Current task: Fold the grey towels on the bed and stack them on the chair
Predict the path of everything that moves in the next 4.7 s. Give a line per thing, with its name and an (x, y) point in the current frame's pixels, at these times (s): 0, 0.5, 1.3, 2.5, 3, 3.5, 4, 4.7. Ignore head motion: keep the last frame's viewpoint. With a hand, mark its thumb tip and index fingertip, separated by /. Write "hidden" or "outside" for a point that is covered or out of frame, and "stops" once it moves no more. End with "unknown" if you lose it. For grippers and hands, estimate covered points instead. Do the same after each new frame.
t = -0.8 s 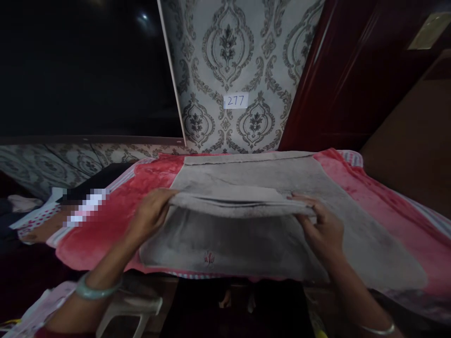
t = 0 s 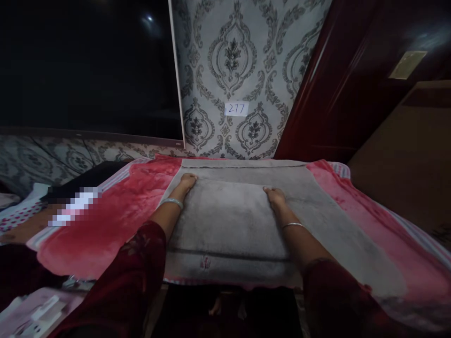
left hand: (201, 179)/(200, 181) (209, 181)/(208, 177) (212, 186)/(214, 182) (209, 185)/(210, 178) (216, 217)/(216, 202) (209, 225)/(209, 209) (206, 239)/(206, 219) (188, 211)/(184, 202)
right hand: (263, 188)/(264, 189) (241, 185)/(241, 178) (260, 194)/(262, 187) (234, 204)/(237, 193) (252, 224)/(256, 210) (249, 229)/(246, 212) (246, 237)/(241, 221) (273, 227)/(275, 215)

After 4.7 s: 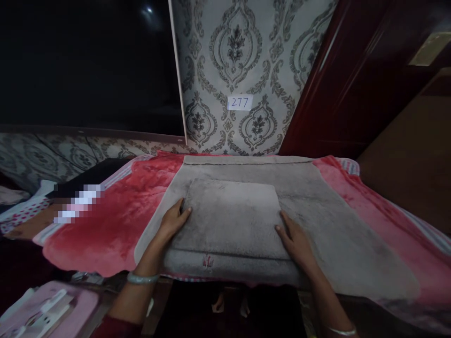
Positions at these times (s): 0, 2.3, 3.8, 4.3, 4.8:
small folded grey towel: (230, 216) (238, 217) (251, 197) (235, 213) (237, 216)
right hand: (278, 225)/(279, 212) (301, 228)/(301, 222) (263, 220)/(271, 214) (261, 226)/(268, 220) (249, 241)/(250, 234)

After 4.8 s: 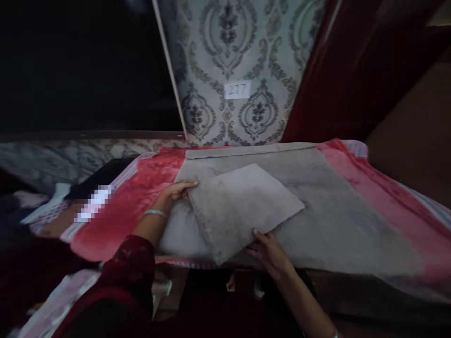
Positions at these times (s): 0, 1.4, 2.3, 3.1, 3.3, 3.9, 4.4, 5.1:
left hand: (202, 183)/(202, 186) (231, 217)/(224, 198) (227, 211)/(221, 195) (219, 204)/(213, 188) (204, 199)/(205, 187) (203, 208)/(200, 194) (220, 230)/(216, 206) (226, 241)/(221, 217)
right hand: (253, 229)/(254, 222) (283, 196)/(280, 186) (252, 177)/(253, 169) (246, 170)/(247, 165) (237, 171)/(238, 163) (246, 179)/(246, 171) (220, 223)/(213, 208) (283, 210)/(284, 197)

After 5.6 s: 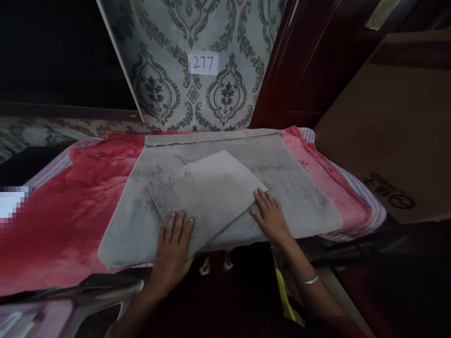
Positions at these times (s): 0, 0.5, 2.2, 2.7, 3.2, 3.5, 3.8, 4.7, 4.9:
small folded grey towel: (206, 195) (207, 195) (224, 177) (225, 178) (392, 236) hidden outside hidden outside
left hand: (189, 247)/(193, 219) (167, 245)/(189, 221) (201, 162)/(196, 160) unknown
right hand: (252, 209)/(252, 193) (243, 227)/(240, 213) (238, 208)/(230, 191) (239, 205)/(240, 190) outside unknown

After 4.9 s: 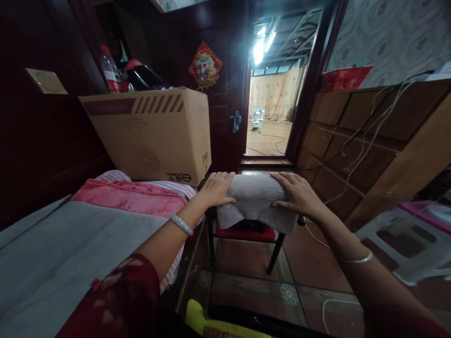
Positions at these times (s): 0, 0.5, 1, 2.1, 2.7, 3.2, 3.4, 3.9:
small folded grey towel: (255, 198) (255, 200) (256, 197) (252, 223) hidden hidden hidden hidden
left hand: (235, 202)/(236, 176) (228, 205)/(234, 174) (224, 201)/(232, 175) outside/(69, 317) outside unknown
right hand: (271, 201)/(269, 173) (276, 202)/(277, 171) (286, 200)/(284, 173) (174, 303)/(162, 301) outside outside outside outside

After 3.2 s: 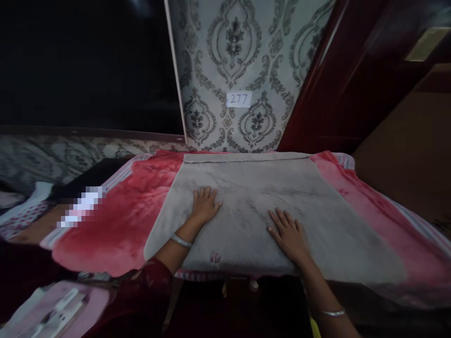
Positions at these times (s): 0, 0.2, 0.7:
left hand: (220, 203)/(216, 191) (202, 199)/(195, 188) (187, 198)/(176, 188)

